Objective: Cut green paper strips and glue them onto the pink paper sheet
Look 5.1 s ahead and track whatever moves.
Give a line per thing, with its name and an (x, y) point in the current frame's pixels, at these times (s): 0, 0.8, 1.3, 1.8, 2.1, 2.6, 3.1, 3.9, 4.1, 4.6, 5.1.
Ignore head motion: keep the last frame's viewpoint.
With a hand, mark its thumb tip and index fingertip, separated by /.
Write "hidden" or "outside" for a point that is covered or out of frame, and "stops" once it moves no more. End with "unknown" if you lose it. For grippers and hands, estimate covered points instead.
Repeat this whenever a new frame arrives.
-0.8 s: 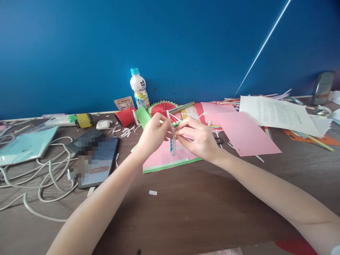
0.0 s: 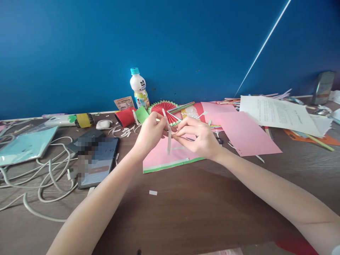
roll of double-sided tape: (169, 142) (161, 137) (160, 137) (165, 139) (159, 132) (148, 138) (144, 139) (137, 142) stops
short pale green paper strip: hidden (175, 149) (175, 149) (175, 149) (175, 149) (175, 149) (175, 149) (175, 146) (177, 139) (176, 132) (177, 132)
left hand: (166, 120)/(165, 122) (170, 134)/(172, 122) (167, 132)/(172, 122) (167, 128)/(169, 116) (159, 124)/(161, 109) (153, 133)/(157, 113) (147, 139)/(153, 123) (167, 150)/(170, 148) (171, 146)/(172, 146) (179, 132)/(176, 135) (180, 132)/(178, 136)
right hand: (177, 137)/(176, 141) (181, 124)/(183, 126) (180, 124)/(183, 129) (182, 121)/(186, 126) (189, 113)/(190, 118) (186, 143)/(172, 130) (184, 149)/(172, 140) (182, 136)/(181, 133) (183, 132)/(183, 127) (179, 137)/(179, 130) (178, 137)/(178, 132)

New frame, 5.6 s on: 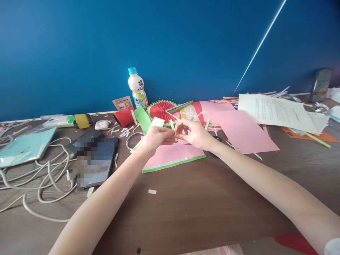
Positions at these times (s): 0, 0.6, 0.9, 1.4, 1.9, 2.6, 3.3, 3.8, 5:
short pale green paper strip: (173, 131) (174, 131) (174, 131) (173, 131) (173, 131) (177, 139) (178, 139) (179, 137) (173, 128)
white strip of tape backing: (174, 130) (174, 130) (174, 130) (173, 130) (173, 131) (177, 138) (178, 139) (179, 136) hidden
left hand: (179, 131)/(176, 135) (176, 132)/(176, 135) (178, 134)/(177, 136) (179, 132)/(176, 135) (181, 132)/(177, 136) (184, 138)/(180, 142) (183, 140)/(181, 144) (183, 140)/(181, 142) (174, 130)/(173, 134)
right hand: (176, 136)/(176, 133) (176, 136)/(176, 132) (175, 136)/(176, 132) (174, 137)/(173, 129) (176, 128)/(174, 126) (177, 129)/(179, 130) (176, 130)/(179, 129) (178, 127)/(184, 120) (179, 126)/(175, 128)

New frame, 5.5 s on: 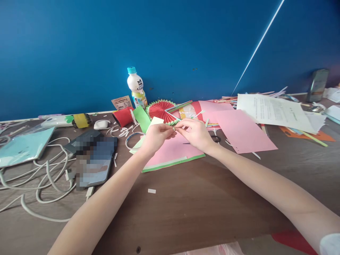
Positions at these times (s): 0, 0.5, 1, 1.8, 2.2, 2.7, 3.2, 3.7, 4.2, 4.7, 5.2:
short pale green paper strip: (174, 129) (176, 129) (175, 129) (175, 127) (177, 133) (183, 141) (184, 142) (188, 156) (188, 157) (191, 158) (191, 159)
white strip of tape backing: hidden hidden hidden (188, 117) (200, 114) stops
left hand: (174, 131)/(176, 132) (174, 134)/(178, 136) (174, 132)/(177, 134) (170, 132)/(171, 133) (171, 138)/(173, 139) (176, 141)/(180, 144) (176, 144)/(178, 145) (172, 158)/(171, 150) (183, 154)/(182, 158) (182, 158)/(183, 160) (182, 158)/(183, 161)
right hand: (177, 128)/(174, 132) (177, 129)/(175, 134) (179, 129)/(175, 133) (195, 113)/(194, 115) (207, 114)/(204, 114) (187, 138)/(190, 150) (192, 140)/(195, 145) (197, 157)/(197, 155) (196, 158)/(198, 156) (196, 159)/(199, 157) (197, 161)/(200, 158)

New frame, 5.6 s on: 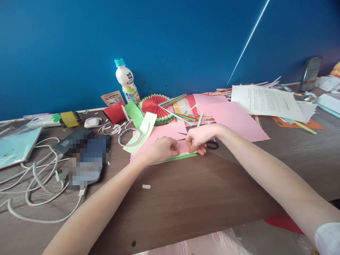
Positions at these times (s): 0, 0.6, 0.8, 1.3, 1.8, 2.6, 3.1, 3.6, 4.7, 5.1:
right hand: (191, 154)/(194, 152) (190, 155)/(194, 152) (190, 155)/(194, 152) (190, 155)/(194, 152) (190, 155)/(195, 152) (186, 158)/(196, 152) (188, 158)/(196, 151) (188, 156)/(199, 147) (184, 156)/(194, 149) (178, 157)/(188, 150)

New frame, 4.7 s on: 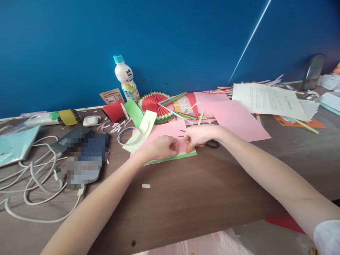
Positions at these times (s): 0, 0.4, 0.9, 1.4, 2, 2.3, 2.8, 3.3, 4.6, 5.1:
short pale green paper strip: (183, 153) (186, 151) (186, 151) (186, 151) (186, 153) (186, 153) (192, 154) (193, 160) (209, 165) (204, 165)
pink paper sheet with green border: (164, 142) (164, 142) (164, 142) (164, 142) (164, 142) (163, 144) (166, 150) (166, 155) (178, 163) (177, 163)
black-handled scissors: (204, 140) (204, 140) (204, 140) (204, 140) (204, 140) (204, 140) (204, 137) (210, 134) (212, 125) (212, 125)
wide pale green paper piece: (141, 132) (141, 132) (141, 132) (141, 132) (141, 132) (140, 120) (143, 125) (140, 124) (139, 121) (133, 129)
left hand: (174, 153)/(175, 154) (179, 153)/(175, 154) (179, 154)/(175, 153) (175, 152)/(177, 151) (169, 150)/(173, 150) (149, 140)/(151, 133) (156, 152)/(155, 137) (155, 154)/(155, 129) (145, 137)/(139, 135) (141, 131)/(143, 135)
right hand: (184, 155)/(194, 148) (178, 156)/(188, 149) (179, 157)/(189, 150) (174, 157)/(183, 150) (195, 153)/(200, 145) (195, 152)/(200, 144) (194, 138)/(193, 132) (194, 134)/(195, 132) (183, 154)/(181, 152) (181, 151)/(178, 150)

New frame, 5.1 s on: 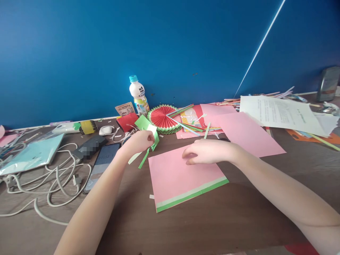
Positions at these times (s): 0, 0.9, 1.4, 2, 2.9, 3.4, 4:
short bright green paper strip: (144, 159) (144, 159) (144, 159) (143, 160) (159, 139) (167, 141) (160, 149)
wide pale green paper piece: (144, 142) (144, 141) (142, 143) (138, 154) stops
left hand: (151, 142)/(152, 145) (149, 148)/(152, 146) (146, 146)/(148, 146) (153, 147)/(151, 147) (160, 133)/(161, 138) (163, 137)/(163, 140) (160, 128)/(163, 146)
right hand: (189, 163)/(185, 162) (164, 149)/(156, 148) (165, 150)/(157, 149) (165, 150)/(158, 149) (170, 148)/(166, 150) (173, 143)/(171, 143) (174, 142)/(168, 146)

